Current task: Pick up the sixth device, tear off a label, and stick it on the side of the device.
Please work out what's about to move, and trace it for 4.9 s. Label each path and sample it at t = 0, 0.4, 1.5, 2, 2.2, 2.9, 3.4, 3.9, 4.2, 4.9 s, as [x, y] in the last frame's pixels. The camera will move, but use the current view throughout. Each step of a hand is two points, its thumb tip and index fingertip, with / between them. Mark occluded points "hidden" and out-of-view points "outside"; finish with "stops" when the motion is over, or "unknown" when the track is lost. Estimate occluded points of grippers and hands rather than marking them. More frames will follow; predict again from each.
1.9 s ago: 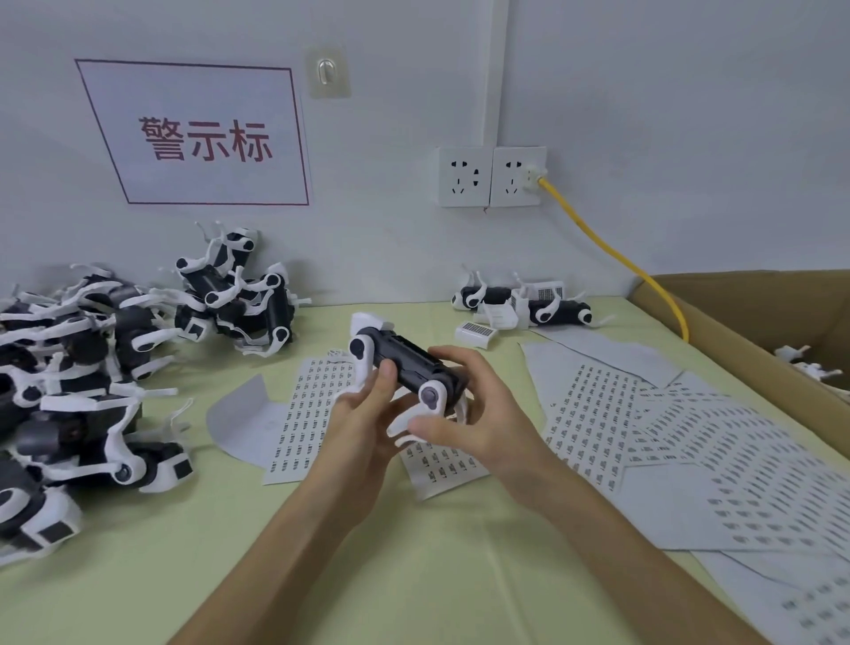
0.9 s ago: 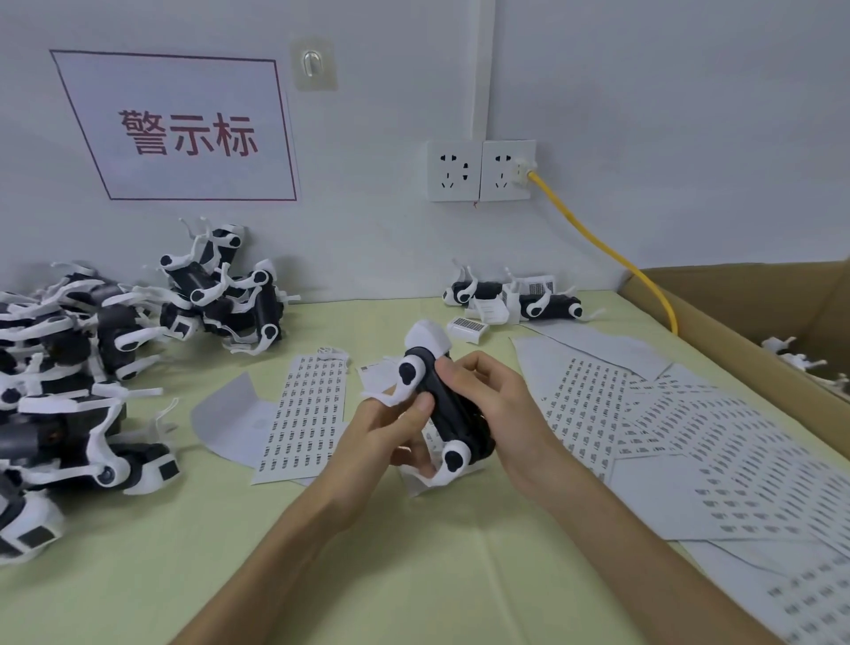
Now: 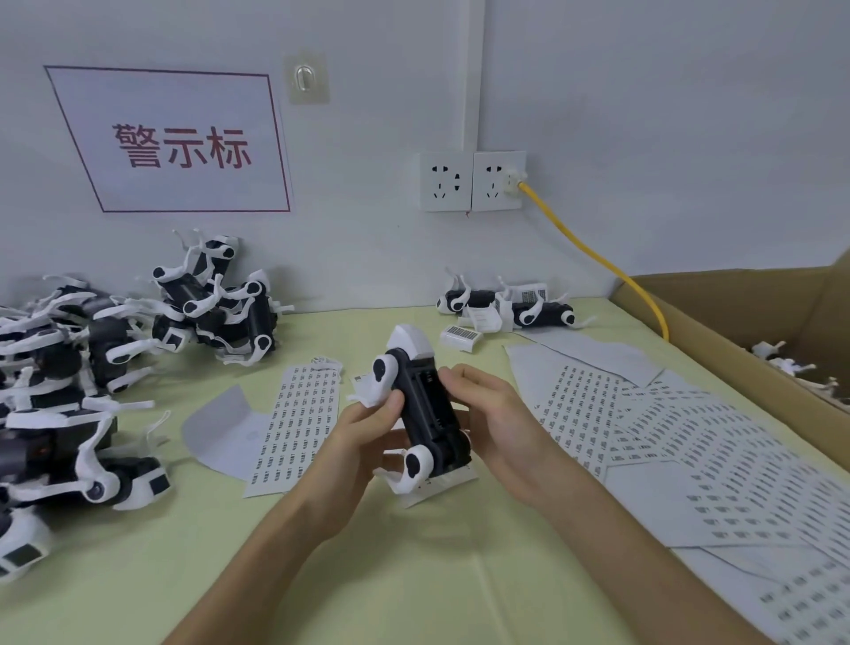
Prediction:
black and white toy robot dog: [424, 407] [401, 391] [346, 377] [364, 393] [371, 391] [378, 394] [396, 405] [407, 415] [399, 412] [331, 378]
white label sheet: [432, 481] [432, 481] [420, 447] [439, 398] [433, 397] [443, 418] [444, 426] [439, 415] [440, 413] [429, 407]
left hand: [402, 392]/[441, 400] [383, 370]/[419, 353] [335, 355]/[368, 370] [365, 359]/[396, 366] [369, 366]/[395, 359] [387, 372]/[410, 367] [405, 389]/[432, 378] [422, 408]/[441, 395] [408, 396]/[435, 388] [328, 348]/[349, 348]
right hand: [432, 372]/[441, 398] [422, 393]/[412, 375] [423, 459]/[430, 401] [467, 374]/[446, 352] [449, 381]/[444, 356] [431, 404]/[438, 397] [441, 398]/[442, 404] [452, 386]/[444, 394] [453, 382]/[444, 390] [473, 374]/[469, 391]

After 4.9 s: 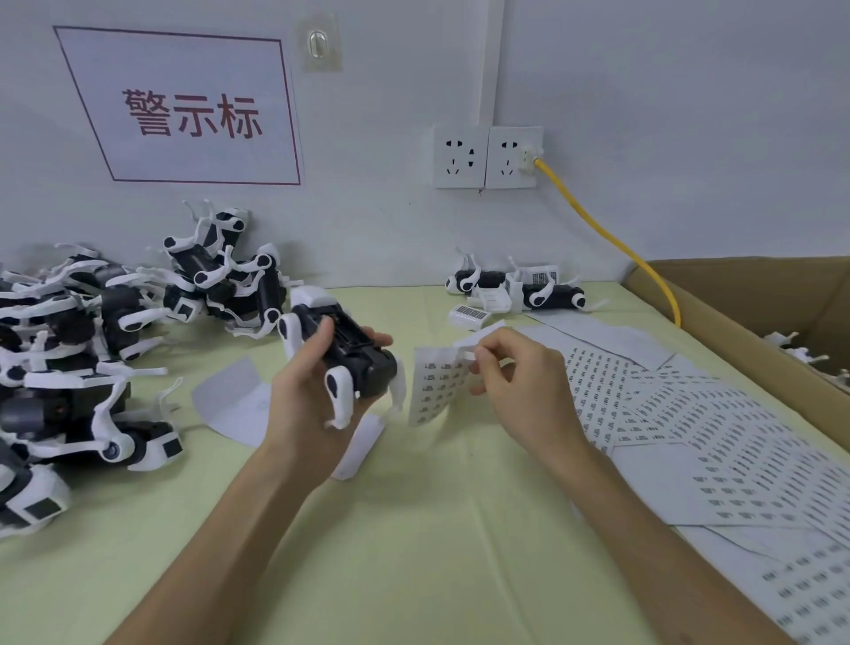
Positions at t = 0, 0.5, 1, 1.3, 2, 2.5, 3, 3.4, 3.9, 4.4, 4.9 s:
black and white toy robot dog: [341, 348] [374, 359] [367, 356] [370, 356] [388, 363] [357, 360] [373, 344] [373, 341] [381, 342] [382, 336] [384, 335]
white label sheet: [441, 376] [443, 357] [437, 361] stops
left hand: [340, 318]/[360, 319] [367, 332]/[396, 328] [367, 332]/[382, 316] [369, 332]/[397, 322] [391, 330]/[416, 338] [374, 336]/[387, 350] [397, 367]/[394, 352] [402, 358]/[396, 344] [392, 350]/[397, 328] [386, 342]/[407, 324] [409, 362]/[411, 342]
right hand: [482, 351]/[479, 366] [460, 359]/[453, 370] [453, 360]/[444, 366] [460, 349]/[450, 358] [440, 363]/[446, 373] [464, 330]/[433, 353] [464, 328]/[413, 357] [441, 343]/[406, 363] [462, 338]/[444, 343] [468, 338]/[456, 325] [445, 353]/[423, 350]

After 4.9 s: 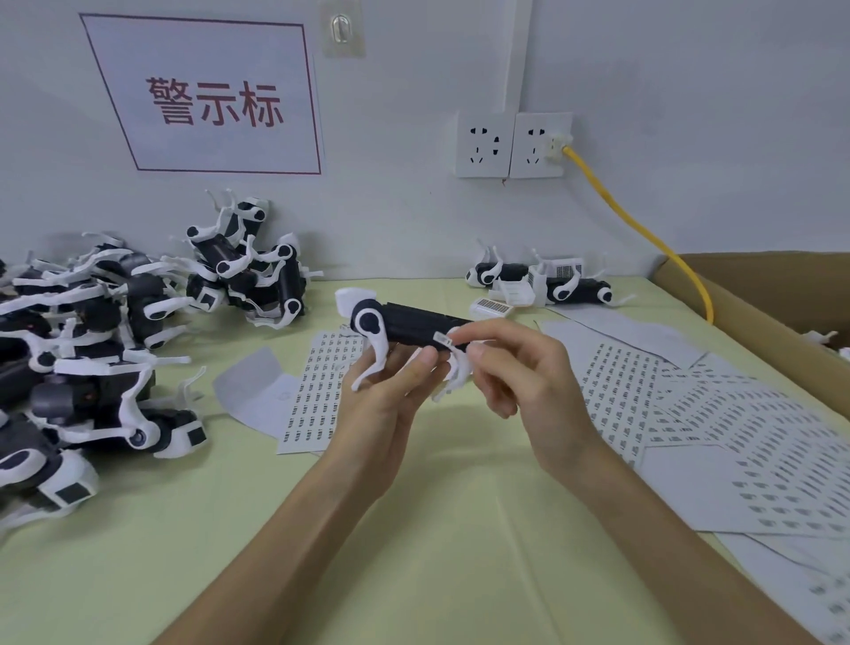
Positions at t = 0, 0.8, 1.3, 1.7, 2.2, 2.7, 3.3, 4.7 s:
black and white toy robot dog: [409, 327] [397, 329] [398, 331] [393, 330] [386, 323] [379, 331] [385, 332] [593, 303]
left hand: [435, 356]/[436, 335] [427, 356]/[413, 347] [426, 353]/[414, 352] [420, 349]/[419, 361] [411, 337]/[411, 333] [396, 341]/[412, 351] [407, 337]/[421, 341] [456, 425]/[466, 395]
right hand: [474, 347]/[451, 343] [456, 357]/[432, 349] [456, 360]/[431, 351] [457, 367]/[426, 347] [456, 350]/[451, 308] [432, 374]/[427, 331] [433, 376]/[427, 336] [619, 305]/[589, 313]

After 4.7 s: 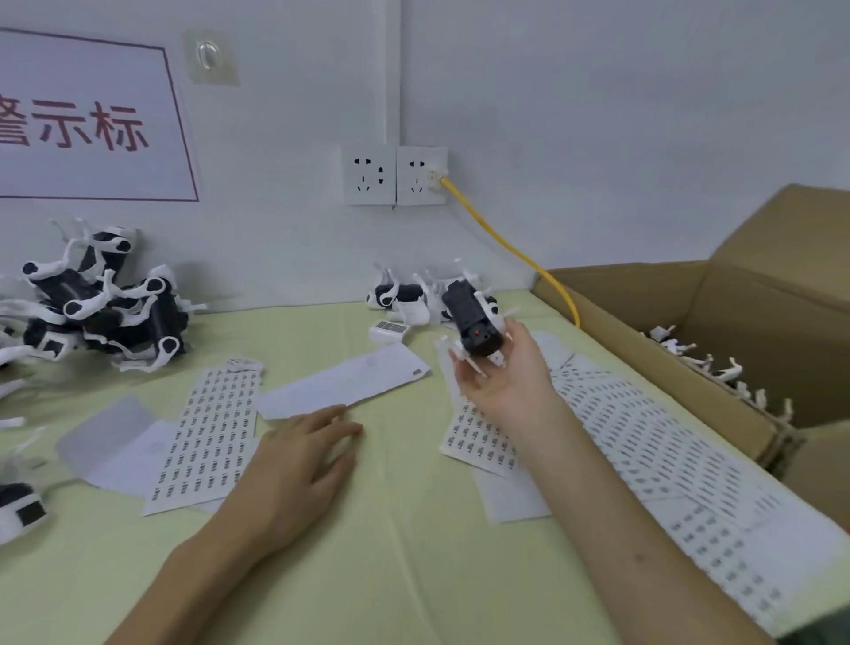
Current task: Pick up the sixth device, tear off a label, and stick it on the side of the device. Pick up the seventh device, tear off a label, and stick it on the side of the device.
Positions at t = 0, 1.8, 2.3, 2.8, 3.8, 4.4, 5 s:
black and white toy robot dog: [66, 290] [45, 291] [162, 312] [260, 316] [323, 383] [317, 384] [233, 375]
black and white toy robot dog: [165, 319] [165, 319] [262, 364] [267, 358] [283, 338] stops
right hand: [493, 319]/[469, 328] [83, 334]/[54, 262] [203, 338]/[186, 305] [333, 294]/[317, 292] [343, 382]/[372, 390] [354, 368]/[366, 392] [378, 396]/[376, 361]

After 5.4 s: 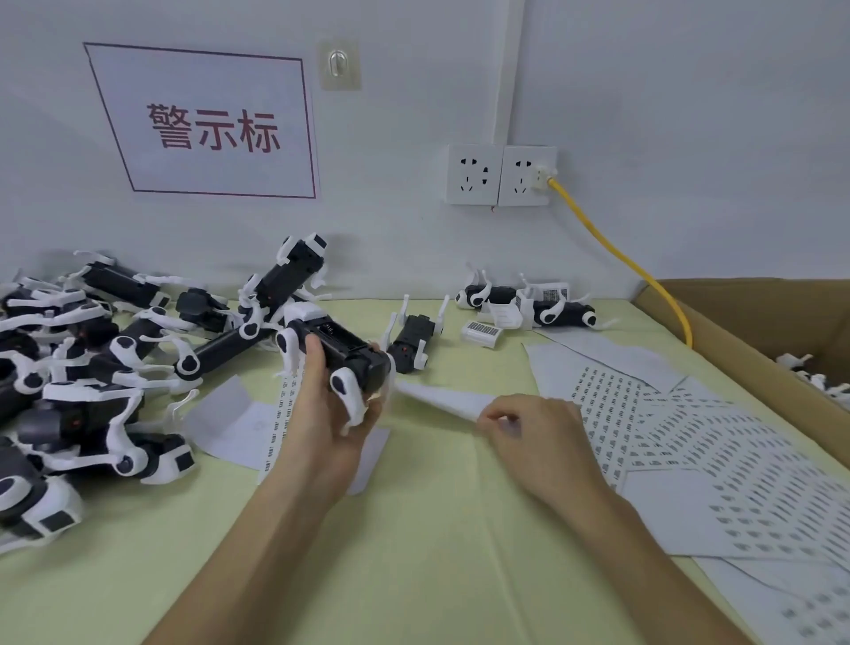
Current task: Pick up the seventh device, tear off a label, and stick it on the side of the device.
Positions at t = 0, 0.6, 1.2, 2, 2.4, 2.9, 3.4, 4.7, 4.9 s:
white label sheet: [452, 402] [475, 389] [476, 373] [499, 455] [503, 460] [500, 462] [502, 452] [487, 458] [477, 454]
black and white toy robot dog: [337, 354] [380, 373] [409, 388] [426, 400] [429, 405] [422, 400] [426, 403] [405, 387] [397, 381]
left hand: [320, 333]/[359, 341] [378, 350]/[413, 351] [421, 372]/[456, 370] [449, 391]/[475, 383] [449, 397]/[482, 385] [448, 386]/[480, 384] [449, 404]/[474, 383] [423, 358]/[467, 363] [418, 360]/[459, 358]
right hand: [480, 415]/[479, 421] [514, 366]/[502, 363] [469, 392]/[480, 366] [486, 387]/[482, 386] [496, 381]/[490, 387] [479, 389]/[478, 388] [493, 376]/[493, 379] [496, 375]/[493, 374] [483, 386]/[482, 369]

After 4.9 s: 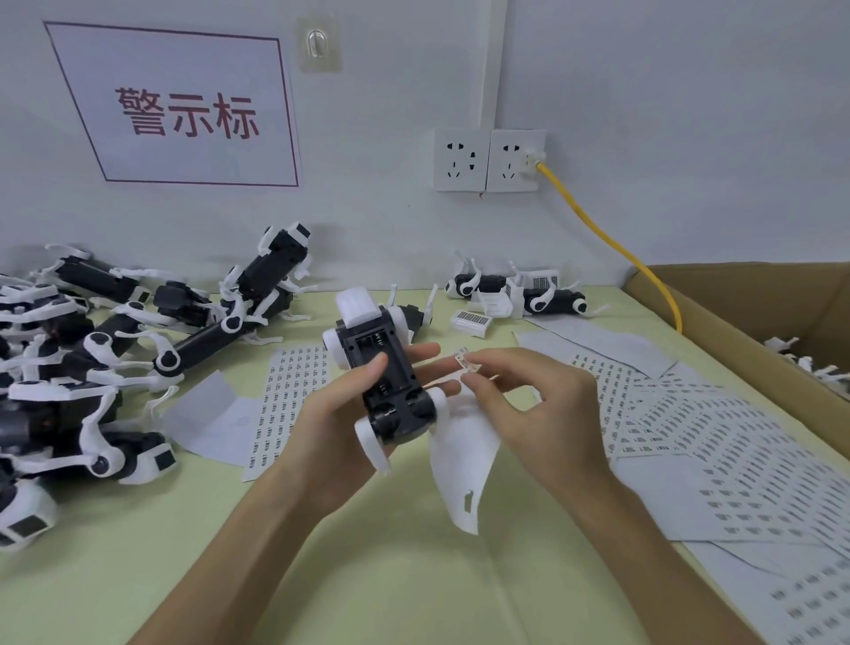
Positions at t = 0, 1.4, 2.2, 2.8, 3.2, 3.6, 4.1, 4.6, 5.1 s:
white label sheet: [464, 446] [387, 515] stops
black and white toy robot dog: [381, 372] [391, 369] [360, 325] [385, 331] stops
left hand: [402, 349]/[446, 347] [411, 371]/[423, 355] [337, 326]/[381, 316] [409, 351]/[417, 339] [407, 348]/[415, 349] [411, 348]/[420, 359] [409, 341]/[435, 366] [416, 345]/[435, 364] [419, 342]/[414, 351]
right hand: [472, 375]/[470, 358] [486, 356]/[491, 360] [446, 391]/[408, 334] [428, 417]/[401, 347] [422, 419]/[397, 351] [420, 419]/[399, 350] stops

